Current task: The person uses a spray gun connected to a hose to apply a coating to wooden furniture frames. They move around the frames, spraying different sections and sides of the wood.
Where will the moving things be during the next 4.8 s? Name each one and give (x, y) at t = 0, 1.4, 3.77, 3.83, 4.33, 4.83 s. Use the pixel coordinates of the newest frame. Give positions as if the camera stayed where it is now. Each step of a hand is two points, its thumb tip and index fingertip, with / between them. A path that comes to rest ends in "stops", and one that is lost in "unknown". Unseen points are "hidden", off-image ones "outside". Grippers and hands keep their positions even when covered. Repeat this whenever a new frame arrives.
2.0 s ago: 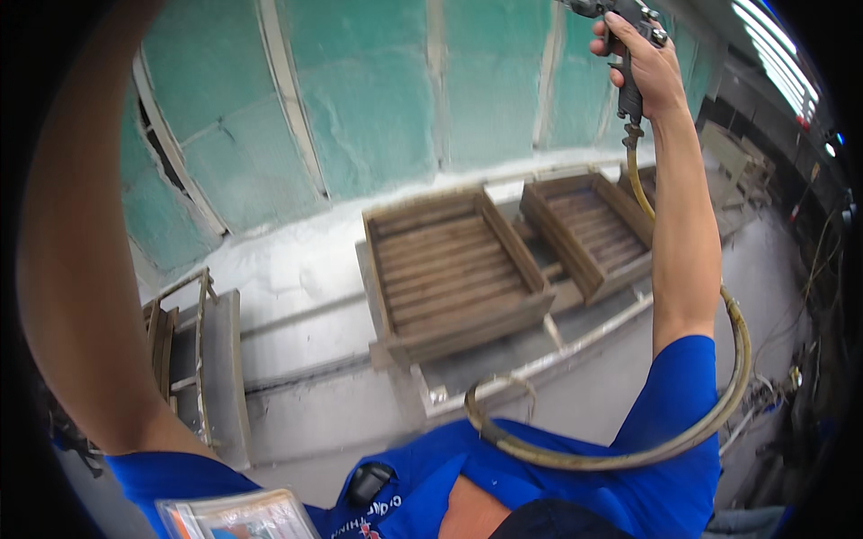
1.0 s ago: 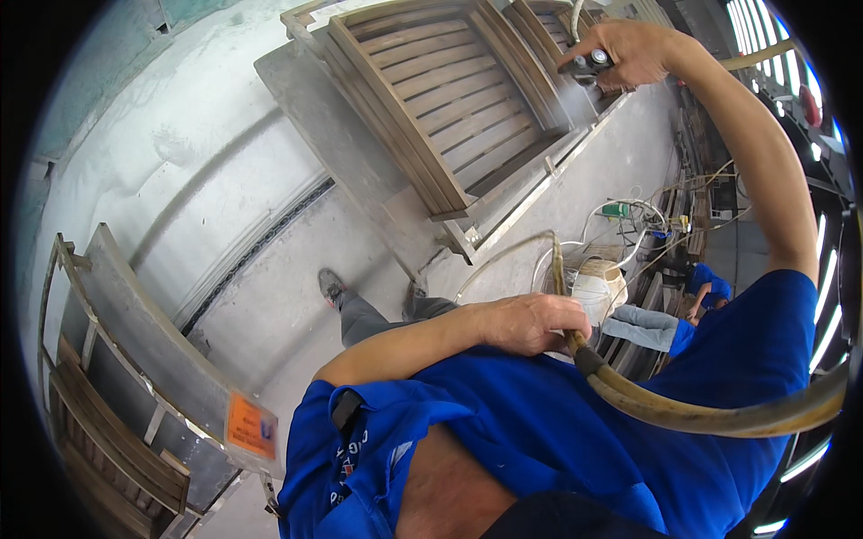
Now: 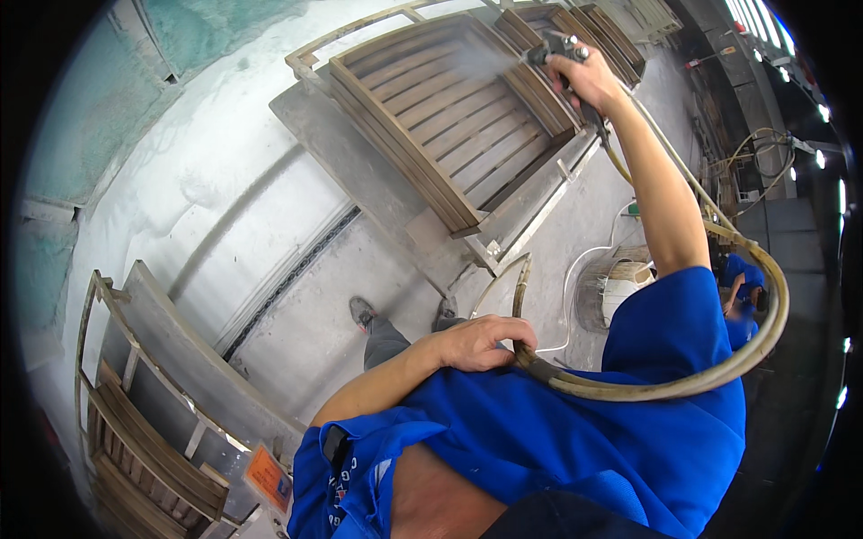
spray gun: (564, 57) (605, 138) hidden hidden hidden hidden
yellowish spray hose: (701, 381) (717, 472) (719, 456) (723, 452) (725, 438) (720, 444)
left hand: (509, 359)/(531, 350) (519, 397)/(539, 396) unknown
right hand: (547, 58)/(542, 46) (596, 149)/(587, 119) unknown

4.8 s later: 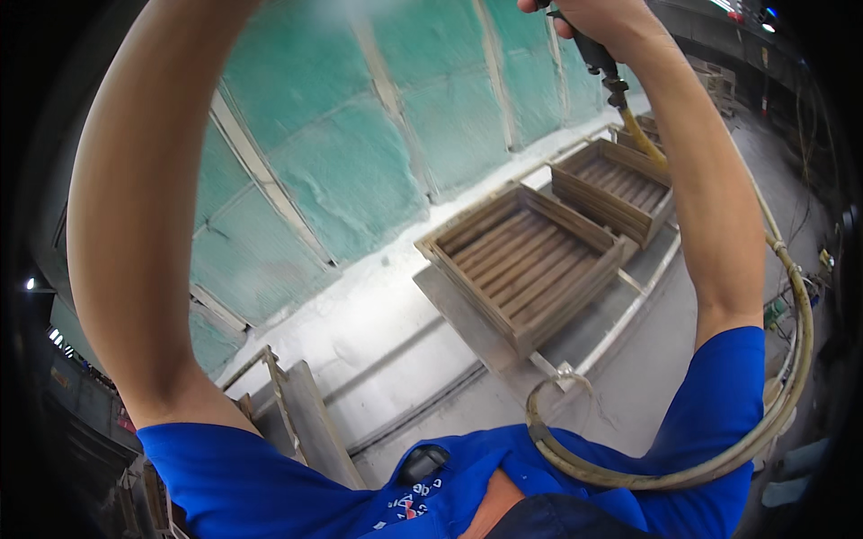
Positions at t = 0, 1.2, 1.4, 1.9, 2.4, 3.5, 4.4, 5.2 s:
spray gun: (588, 40) (535, 174) (520, 168) (537, 170) (525, 182) (378, 299) (639, 294) (799, 456)
yellowish spray hose: (728, 458) (545, 394) (563, 353) (485, 489) (444, 464) (304, 385) outside (706, 516)
right hand: outside (536, 177)/(530, 170) (513, 179)/(526, 181) (531, 185)/(544, 185) (527, 190)/(539, 191) (384, 299)/(374, 307) (627, 338)/(639, 267) unknown

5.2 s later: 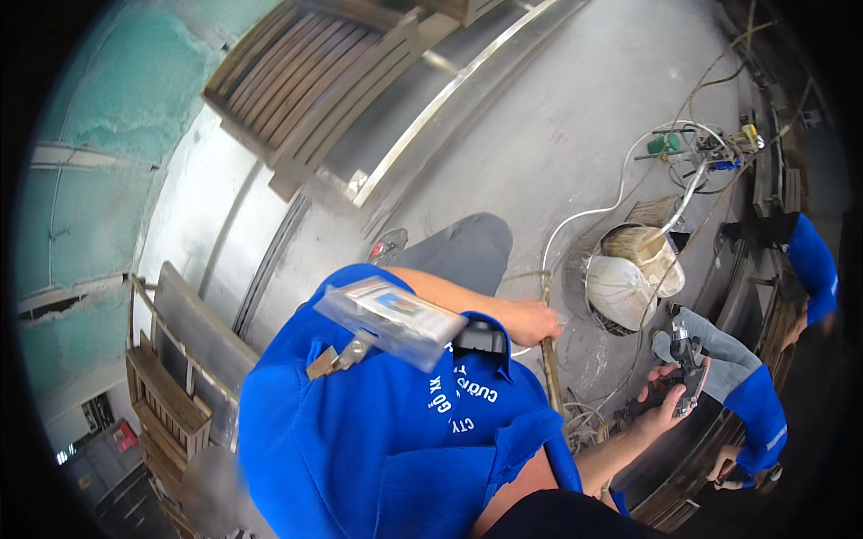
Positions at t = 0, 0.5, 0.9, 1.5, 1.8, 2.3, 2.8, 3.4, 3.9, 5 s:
spray gun: (685, 367) (630, 336) (584, 415) (633, 414) (595, 419) (598, 417) (651, 357) (656, 290) (588, 252) (688, 38)
yellowish spray hose: (553, 384) (506, 325) (501, 344) (507, 371) (484, 367) (496, 403) (546, 389) (563, 350) (498, 310) (707, 181)
rotating metal rack: (438, 67) (438, 67) (438, 67) (438, 67) (438, 67) (416, 94) (458, 157) (497, 152) (507, 104) (496, 54)
slatted wooden frame: (307, 88) (307, 88) (307, 88) (307, 88) (307, 88) outside hidden hidden outside outside
slatted wooden frame: (452, 8) (452, 8) (452, 8) (452, 8) (452, 8) outside (376, 5) outside outside outside
slatted wooden frame: outside outside outside outside outside (516, 70) (453, 95) (416, 95) (393, 94) (343, 72)
left hand: (538, 345)/(541, 343) (498, 284)/(504, 282) (508, 303)/(514, 304) (504, 310)/(511, 310) (486, 300)/(509, 309) (444, 200)/(452, 215) (354, 199)/(362, 206) (282, 188)/(290, 194) (250, 165)/(255, 175) (618, 162)/(610, 175)
right hand: (683, 385)/(703, 357) (636, 341)/(648, 332) (588, 420)/(600, 419) (630, 420)/(644, 415) (597, 429)/(618, 419) (589, 424)/(618, 411) (641, 373)/(668, 351) (649, 310)/(673, 282) (578, 268)/(603, 238) (681, 39)/(683, 25)

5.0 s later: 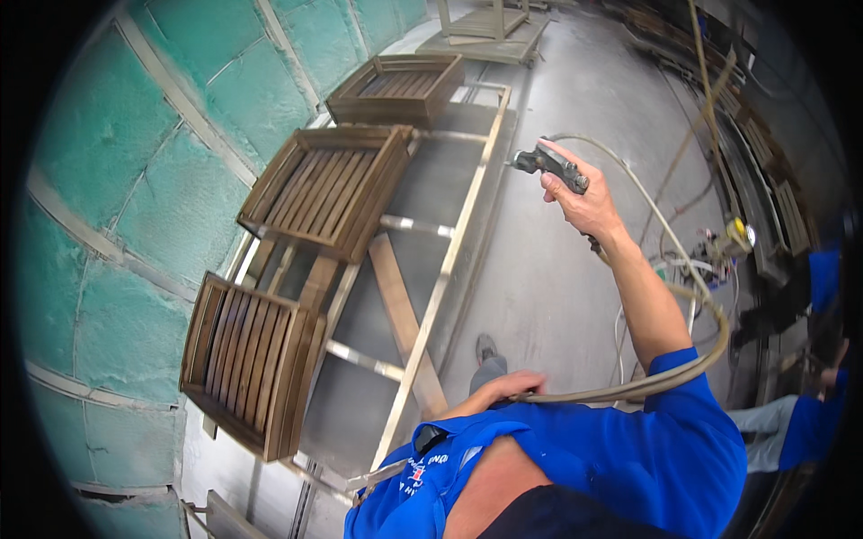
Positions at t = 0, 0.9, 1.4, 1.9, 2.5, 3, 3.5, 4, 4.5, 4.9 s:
spray gun: (556, 168) (532, 40) (538, 84) (495, 41) (411, 53) (399, 57) (425, 34) (453, 32) (489, 23) (427, 19)
yellowish spray hose: (661, 381) (622, 126) (638, 119) (595, 84) (526, 76) (518, 73) (523, 71) (536, 93) (572, 94) (542, 70)
left hand: (544, 383)/(541, 398) (568, 188)/(566, 191) (574, 168)/(580, 165) (564, 145)/(563, 145) (520, 137)/(517, 138) (525, 132)/(520, 135) (523, 126)/(520, 135) (514, 157)/(509, 158) (521, 160)/(518, 158) (527, 145)/(523, 146)
right hand: (543, 183)/(540, 148) (527, 43)/(526, 34) (540, 87)/(528, 80) (494, 42)/(489, 36) (411, 53)/(404, 47) (400, 58)/(392, 52) (422, 36)/(419, 31) (448, 33)/(449, 26) (483, 27)/(484, 22) (427, 21)/(427, 21)

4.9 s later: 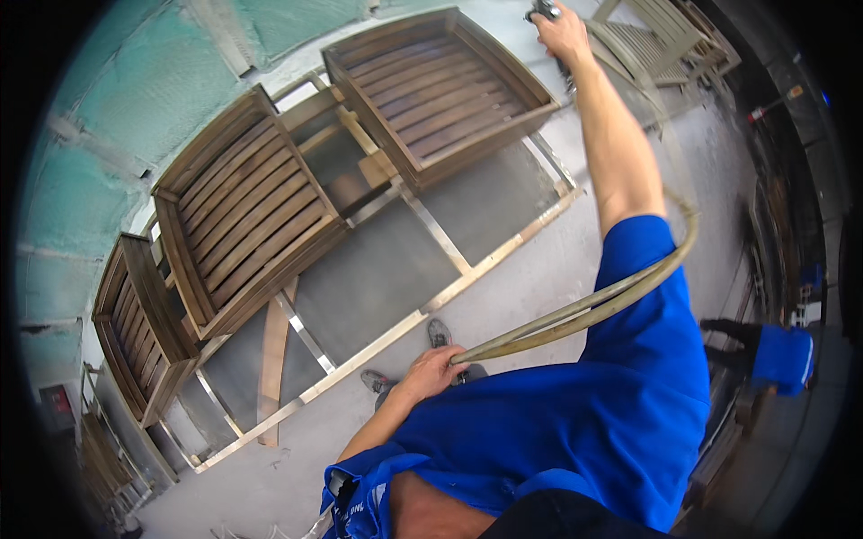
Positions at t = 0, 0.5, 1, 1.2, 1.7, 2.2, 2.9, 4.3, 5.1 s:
spray gun: (546, 16) (602, 159) (322, 42) (297, 33) (189, 101) (158, 254) (172, 193) (266, 266) (397, 402)
yellowish spray hose: (600, 307) (648, 468) (610, 288) (562, 280) (478, 294) (466, 353) (427, 338) outside outside
left hand: (467, 366)/(468, 352) (477, 379)/(490, 372) (464, 364)/(464, 353) (434, 370)/(434, 357) (389, 399)/(390, 382) (389, 411)/(390, 394) (366, 422)/(362, 407) (309, 462)/(313, 458) (344, 502)/(354, 495)
right hand: (541, 19)/(544, 17) (591, 180)/(573, 129) (328, 53)/(302, 38) (289, 47)/(286, 27) (186, 118)/(186, 99) (165, 268)/(142, 262) (173, 210)/(162, 187) (255, 284)/(251, 230) (386, 407)/(387, 382)

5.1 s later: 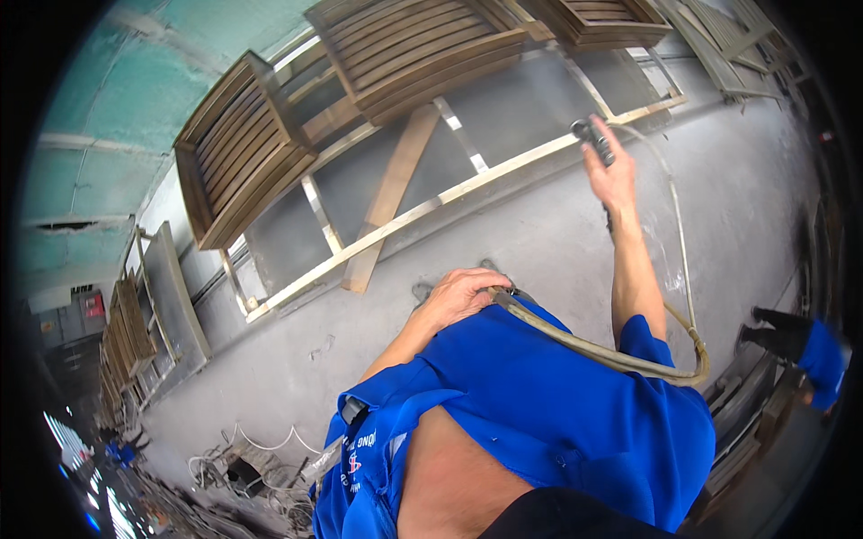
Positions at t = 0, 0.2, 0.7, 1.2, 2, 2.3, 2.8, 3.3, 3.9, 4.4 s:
spray gun: (595, 140) (497, 179) (519, 45) outside (197, 102) (183, 107) (170, 213) (280, 119) (228, 246) (290, 255)
yellowish spray hose: (627, 364) (604, 360) (542, 410) (550, 233) (354, 178) (314, 218) (253, 306) (393, 344) (380, 375) (364, 441)
left hand: (485, 298)/(506, 281) (465, 307)/(481, 289) (383, 322)/(395, 308) (376, 279)/(385, 254) (329, 300)/(319, 283) (292, 318)/(283, 296) (295, 323)/(292, 300) (324, 309)/(323, 290) (311, 327)/(307, 312) (296, 369)/(292, 358)
right hand: (582, 146)/(590, 116) (492, 188)/(487, 154) (501, 56)/(511, 23) outside (193, 112)/(192, 95) (178, 121)/(174, 102) (175, 224)/(163, 217) (269, 136)/(270, 101) (232, 257)/(213, 234) (289, 265)/(278, 233)

